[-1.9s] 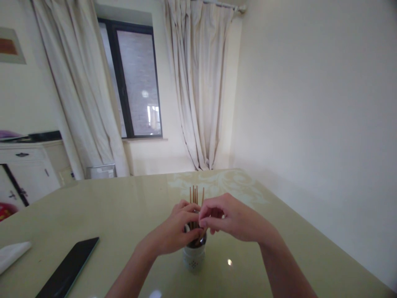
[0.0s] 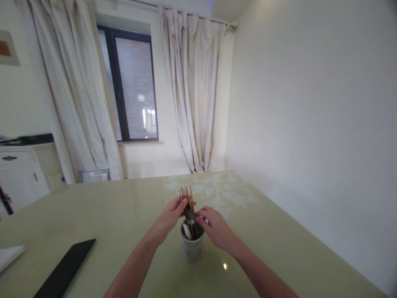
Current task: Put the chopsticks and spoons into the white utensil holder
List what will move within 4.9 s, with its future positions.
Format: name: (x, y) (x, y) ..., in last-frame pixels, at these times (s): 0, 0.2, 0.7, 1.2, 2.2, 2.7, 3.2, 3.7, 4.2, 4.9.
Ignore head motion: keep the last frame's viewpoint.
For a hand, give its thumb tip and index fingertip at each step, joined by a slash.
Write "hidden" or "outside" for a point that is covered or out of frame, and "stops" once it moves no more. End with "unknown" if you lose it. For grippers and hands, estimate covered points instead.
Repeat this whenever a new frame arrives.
white utensil holder: (192, 244) (195, 247) (211, 220) (240, 206) (240, 206) (240, 206) (240, 206) (240, 206) (223, 219) (184, 247)
bunch of wooden chopsticks: (187, 202) (192, 203) (244, 180) (244, 180) (244, 180) (244, 180) (244, 180) (244, 180) (244, 180) (175, 212)
left hand: (190, 198)/(192, 202) (186, 197)/(196, 204) (172, 223)/(180, 222) (185, 240)/(188, 239) (191, 276)/(200, 265) (192, 275)/(198, 267) (191, 275)/(200, 264) (203, 287)/(210, 264) (200, 287)/(208, 262) (164, 189)/(170, 191)
right hand: (196, 217)/(192, 221) (199, 230)/(196, 216) (207, 226)/(211, 209) (235, 204)/(245, 197) (175, 295)/(170, 263) (175, 278)/(169, 264) (174, 280)/(168, 263) (209, 227)/(215, 209) unknown

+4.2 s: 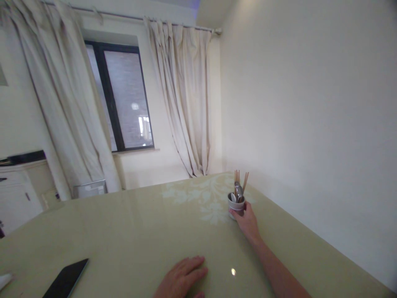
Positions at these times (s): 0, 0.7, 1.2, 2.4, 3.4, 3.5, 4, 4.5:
white utensil holder: (220, 223) (180, 258) (175, 256) stops
bunch of wooden chopsticks: (238, 181) (170, 221) (174, 220) (181, 222) (190, 206) (184, 206) (167, 202) (146, 230)
left hand: outside/(208, 271) (158, 199)/(165, 200) (171, 200)/(179, 205) (187, 210)/(191, 223) (180, 220)/(187, 216) (174, 218)/(184, 211) (158, 210)/(169, 201) (147, 230)/(151, 227)

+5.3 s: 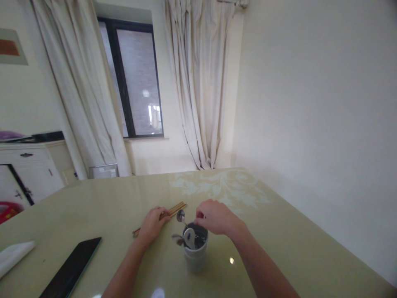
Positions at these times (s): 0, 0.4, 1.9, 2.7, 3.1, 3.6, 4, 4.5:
small metal spoon: (183, 220) (192, 215) (160, 206) (175, 208) stops
large metal spoon: (180, 242) (180, 242) (177, 230) (198, 208) (195, 204) (189, 200) (174, 197) (167, 210)
left hand: (169, 216)/(170, 215) (174, 196)/(175, 197) (152, 209)/(156, 210) (159, 215)/(170, 210) (156, 216)/(168, 211) (167, 203)/(172, 202) (170, 200)/(174, 201) (160, 212)/(164, 211)
right hand: (197, 222)/(198, 223) (185, 202)/(184, 208) (159, 237)/(174, 219) (206, 186)/(203, 189) (206, 183)/(203, 185) (200, 188)/(197, 188) (190, 200)/(192, 192) (190, 234)/(194, 223)

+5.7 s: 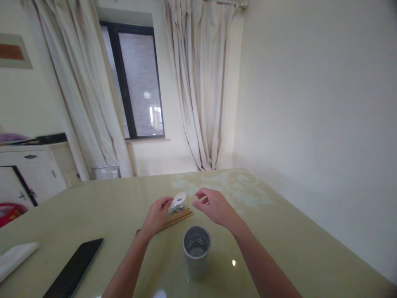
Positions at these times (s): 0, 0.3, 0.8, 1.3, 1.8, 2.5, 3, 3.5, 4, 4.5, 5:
white utensil holder: (197, 252) (197, 252) (196, 253) (194, 248) (190, 242) (191, 242) (191, 241) (190, 242) (176, 228) stops
white ceramic spoon: (177, 201) (158, 208) (161, 210) stops
left hand: (171, 201)/(176, 202) (150, 211)/(155, 209) (155, 212)/(158, 212) (155, 213)/(162, 213) (157, 212)/(163, 213) (167, 227)/(171, 213) (168, 223)/(170, 217) (185, 214)/(186, 207) (184, 220)/(185, 213) (185, 204)/(184, 195) (192, 252)/(188, 266)
right hand: (194, 204)/(195, 199) (190, 227)/(194, 220) (196, 231)/(196, 232) (202, 225)/(198, 227) (203, 227)/(196, 227) (200, 224)/(198, 226) (199, 221)/(198, 226) (199, 221)/(201, 228) (211, 220)/(213, 225) (212, 233)/(213, 240) (211, 235)/(215, 245)

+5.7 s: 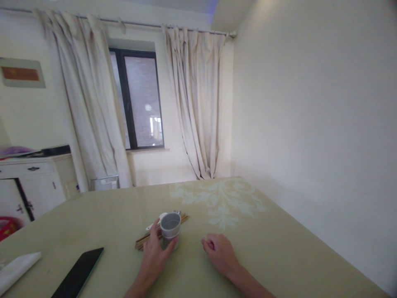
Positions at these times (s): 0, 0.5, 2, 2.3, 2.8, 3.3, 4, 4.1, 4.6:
white utensil holder: (171, 231) (199, 258) (195, 273) stops
wooden chopstick: hidden hidden (213, 201) (198, 230) (192, 244) stops
wooden chopstick: hidden hidden hidden hidden (179, 202) (204, 216) (195, 244) stops
wooden chopstick: hidden hidden hidden hidden hidden hidden (170, 214) (180, 206) (204, 207)
left hand: (173, 234)/(160, 219) (188, 279)/(192, 251) (170, 224)/(172, 227) (164, 232)/(166, 234) (178, 207)/(178, 210) (168, 221)/(170, 225) (172, 215)/(172, 219) (179, 210)/(178, 212) (169, 219)/(170, 225)
right hand: (205, 240)/(211, 251) (199, 285)/(195, 245) (211, 190)/(213, 188) (193, 203)/(197, 209) (196, 196)/(196, 200) (204, 194)/(208, 205) (197, 201)/(200, 214) (196, 199)/(196, 206) (211, 191)/(209, 191)

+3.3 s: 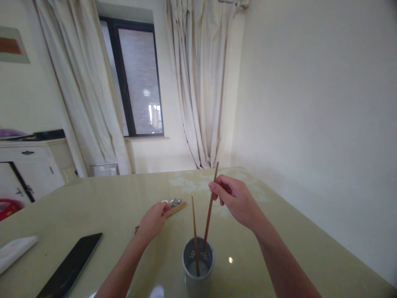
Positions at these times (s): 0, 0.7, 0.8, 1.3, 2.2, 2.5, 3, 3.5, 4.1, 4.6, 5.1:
wooden chopstick: (210, 207) (198, 235) stops
wooden chopstick: hidden (171, 203) (182, 195) (211, 198) (200, 235) stops
wooden chopstick: hidden hidden hidden hidden (186, 194) (203, 199) (208, 223) (204, 230) stops
wooden chopstick: hidden hidden hidden hidden hidden hidden hidden (160, 218) (162, 221) (193, 200) (207, 225)
left hand: (169, 209)/(170, 212) (173, 203)/(173, 207) (181, 199)/(179, 201) (170, 207)/(171, 213) (185, 197)/(183, 197) (185, 198)/(188, 207) (165, 219)/(169, 217) (163, 217)/(166, 216) (166, 212)/(166, 215) (187, 198)/(189, 200) (163, 220)/(166, 219)
right hand: (209, 184)/(213, 196) (201, 190)/(203, 204) (199, 188)/(199, 196) (218, 180)/(215, 181) (203, 188)/(200, 190) (212, 180)/(211, 186) (206, 198)/(209, 212) (203, 205)/(210, 222) (205, 203)/(211, 217) (208, 184)/(205, 189) (210, 200)/(212, 211)

